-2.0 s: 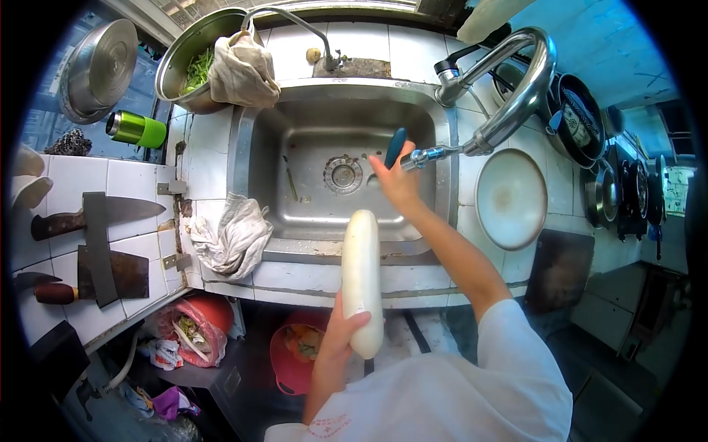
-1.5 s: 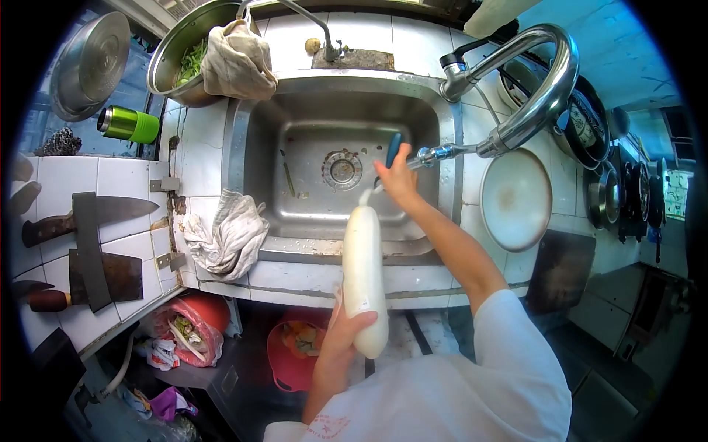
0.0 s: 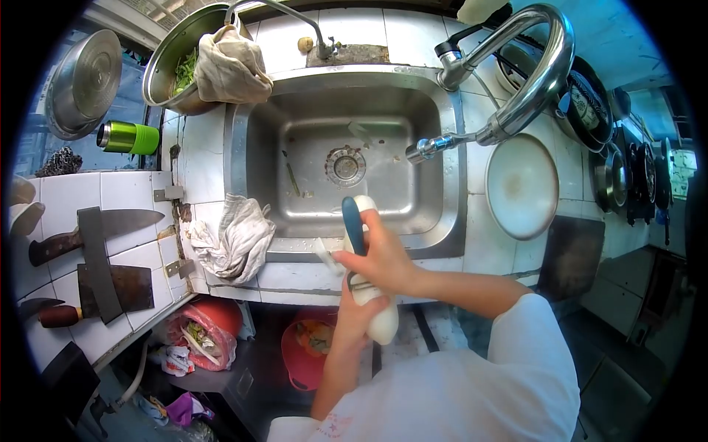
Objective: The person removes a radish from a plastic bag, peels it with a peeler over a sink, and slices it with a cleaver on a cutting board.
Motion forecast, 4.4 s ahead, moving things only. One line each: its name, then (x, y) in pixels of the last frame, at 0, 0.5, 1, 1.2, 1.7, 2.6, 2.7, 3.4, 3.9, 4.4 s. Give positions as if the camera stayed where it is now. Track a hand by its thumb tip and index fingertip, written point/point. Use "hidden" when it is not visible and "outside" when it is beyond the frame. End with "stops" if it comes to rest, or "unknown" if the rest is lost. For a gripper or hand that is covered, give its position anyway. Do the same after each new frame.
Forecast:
white daikon radish: (370, 281) (360, 272) (355, 271) (357, 278) (353, 273) (352, 274) (350, 271) (350, 272) (345, 270) (342, 271)
blue-handled peeler: (356, 240) (377, 188) (378, 160) (355, 238) (374, 159) (350, 202) (365, 158) (362, 159) (348, 189) (375, 143)
left hand: (386, 300)/(365, 265) (367, 301)/(367, 273) (354, 302)/(355, 275) (359, 304)/(355, 268) (356, 308)/(352, 275) (358, 308)/(349, 269) (355, 311)/(347, 272) (358, 317)/(342, 271) (338, 308)/(355, 278) (336, 310)/(355, 284)
right hand: (339, 258)/(355, 225) (355, 195)/(376, 174) (358, 165)/(384, 142) (337, 250)/(351, 200) (353, 163)/(367, 158) (335, 214)/(344, 210) (350, 169)/(359, 168) (346, 163)/(356, 161) (328, 199)/(340, 198) (357, 148)/(369, 152)

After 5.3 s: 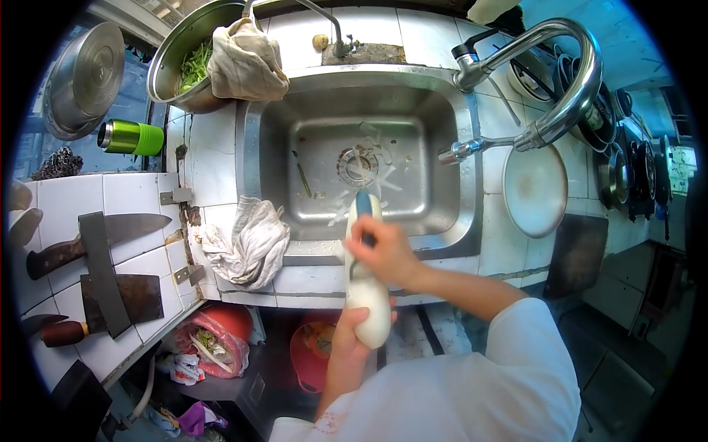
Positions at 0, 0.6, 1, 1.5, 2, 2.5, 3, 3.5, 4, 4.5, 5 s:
white daikon radish: (366, 276) (358, 282) (359, 279) (359, 280) (361, 281) (357, 279) (354, 277) (350, 274) (352, 276) (347, 274) (337, 275)
blue-handled peeler: (365, 230) (345, 247) (365, 204) (383, 144) (363, 174) (365, 236) (379, 178) (377, 141) (361, 150) (349, 253) (355, 202)
left hand: (364, 311)/(374, 282) (345, 321)/(372, 291) (349, 319)/(373, 294) (357, 328)/(373, 298) (360, 329)/(369, 299) (355, 325)/(374, 297) (341, 321)/(368, 297) (336, 323)/(364, 297) (350, 324)/(366, 299) (339, 322)/(365, 297) (311, 319)/(352, 294)
right hand: (348, 243)/(359, 241) (328, 256)/(338, 251) (343, 212)/(356, 212) (368, 149)/(378, 151) (347, 184)/(354, 183) (344, 250)/(356, 247) (358, 180)/(370, 181) (361, 142)/(371, 145) (347, 163)/(354, 164) (329, 274)/(342, 270) (334, 210)/(346, 209)

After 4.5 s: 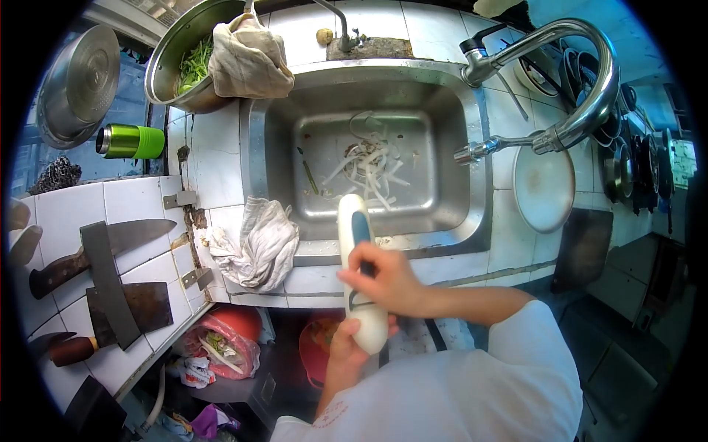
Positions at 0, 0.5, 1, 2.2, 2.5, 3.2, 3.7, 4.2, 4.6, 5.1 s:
white daikon radish: (361, 274) (351, 275) (357, 282) (367, 278) (365, 279) (363, 280) (367, 283) (352, 287) (358, 293) (316, 290)
blue-handled peeler: (364, 254) (369, 202) (375, 144) (362, 159) (369, 158) (354, 263) (354, 243) (394, 159) (371, 123) (395, 146)
left hand: (355, 323)/(379, 297) (326, 322)/(366, 295) (342, 328)/(376, 306) (366, 331)/(380, 302) (361, 335)/(379, 305) (351, 325)/(375, 295) (350, 325)/(379, 297) (326, 342)/(366, 303) (337, 363)/(367, 317) (307, 350)/(330, 307)
right hand: (345, 276)/(357, 272) (347, 210)/(359, 210) (356, 148)/(367, 150) (342, 167)/(354, 165) (355, 156)/(364, 156) (337, 294)/(349, 276) (338, 272)/(348, 257) (369, 160)/(378, 160) (349, 135)/(361, 133) (376, 146)/(383, 147)

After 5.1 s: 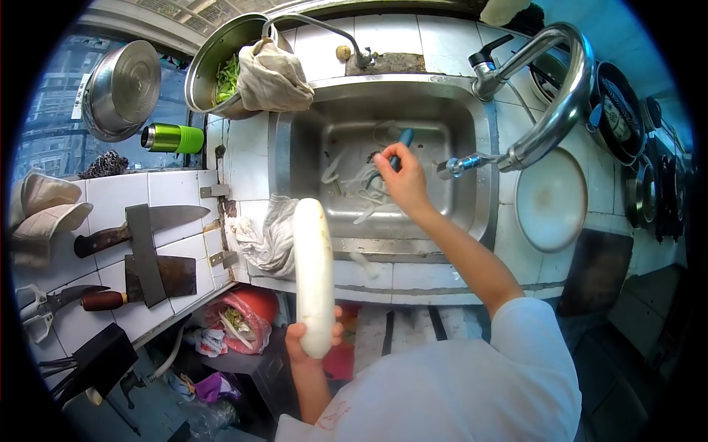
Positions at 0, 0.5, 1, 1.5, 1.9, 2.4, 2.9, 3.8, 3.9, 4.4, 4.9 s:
white daikon radish: (314, 277) (326, 263) (319, 256) (320, 262) (326, 263) (328, 264) (330, 267) (321, 263) (319, 261) (318, 262) (311, 262)
blue-handled peeler: (396, 158) (347, 168) (329, 191) (364, 165) (359, 156) (371, 154) (349, 170) (372, 151) (372, 156) (313, 242) (318, 228)
left hand: (297, 326)/(326, 294) (298, 293)/(333, 280) (288, 283)/(327, 277) (285, 293)/(327, 287) (297, 300)/(333, 290) (313, 303)/(327, 277) (321, 306)/(325, 273) (300, 294)/(330, 283) (296, 293)/(329, 283) (291, 291)/(327, 282) (283, 288)/(320, 281)
right hand: (377, 158)/(385, 159) (329, 180)/(341, 174) (312, 207)/(324, 202) (349, 174)/(358, 171) (343, 172)/(354, 167) (352, 162)/(364, 159) (328, 186)/(342, 182) (351, 159)/(361, 156) (354, 163)/(365, 163) (298, 262)/(307, 256) (298, 248)/(312, 241)

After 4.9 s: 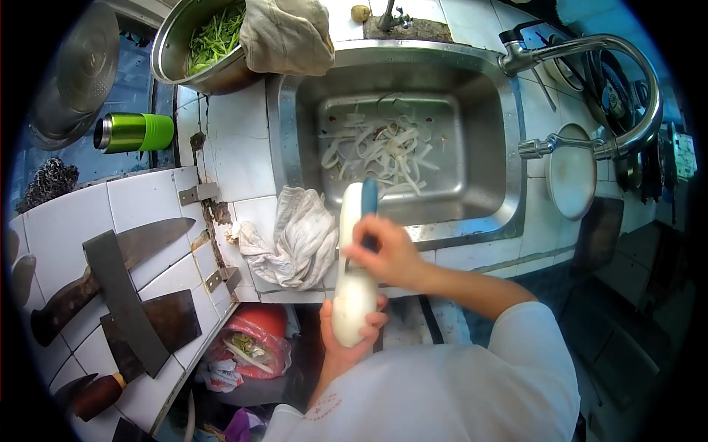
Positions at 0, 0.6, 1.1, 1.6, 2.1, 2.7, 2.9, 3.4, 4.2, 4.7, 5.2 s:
blue-handled peeler: (367, 223) (364, 214) (367, 160) (354, 185) (347, 224) (366, 165) (390, 136) (375, 177) (382, 143) (359, 188) (357, 203)
left hand: (328, 307)/(371, 287) (324, 301)/(366, 286) (330, 303)/(376, 277) (336, 313)/(360, 282) (340, 316)/(367, 285) (344, 323)/(368, 292) (348, 322)/(369, 291) (335, 315)/(371, 286) (330, 321)/(369, 288) (322, 309)/(362, 279) (318, 309)/(359, 290)
right hand: (346, 254)/(360, 241) (341, 239)/(355, 230) (363, 137)/(366, 144) (340, 178)/(348, 179) (342, 248)/(341, 236) (353, 187)/(354, 174) (369, 154)/(375, 144) (352, 204)/(364, 196) (364, 158)/(372, 151) (340, 214)/(346, 202) (336, 231)/(340, 216)

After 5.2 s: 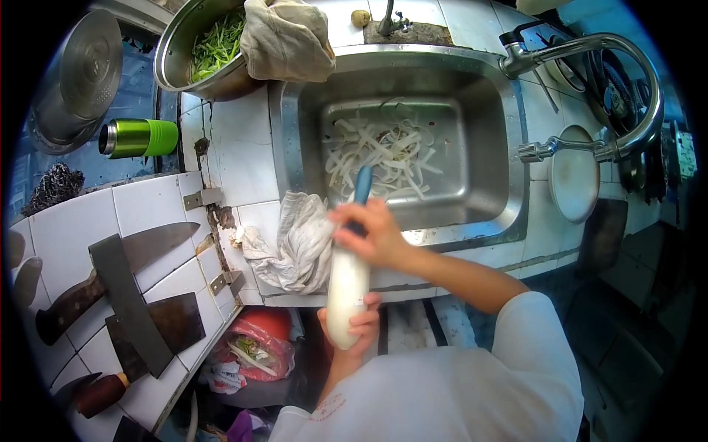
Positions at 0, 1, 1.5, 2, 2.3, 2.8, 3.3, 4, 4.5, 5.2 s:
white daikon radish: (350, 272) (354, 273) (365, 277) (394, 407) outside (514, 418) (660, 316) (665, 295) (675, 283) (670, 289)
blue-handled peeler: (358, 208) (389, 157) (450, 145) (527, 226) (520, 348) (617, 283) (645, 286) (665, 277) (675, 265) (671, 272)
black stove knob: hidden hidden hidden hidden hidden (629, 178) (629, 178) (629, 178) (642, 195) (669, 220)
left hand: (320, 312)/(361, 294) (323, 318)/(366, 303) (336, 359)/(345, 275) outside outside outside/(553, 329) (656, 335)/(662, 285) (667, 305)/(669, 275) (679, 290)/(680, 266) (673, 299)/(672, 270)
right hand: (338, 236)/(342, 221) (365, 176)/(373, 168) (434, 152)/(432, 153) (575, 228)/(497, 221) (596, 307)/(505, 293) (596, 309)/(597, 301) (635, 302)/(635, 303) (649, 211)/(646, 212) (651, 206)/(649, 209) (658, 226)/(658, 224)

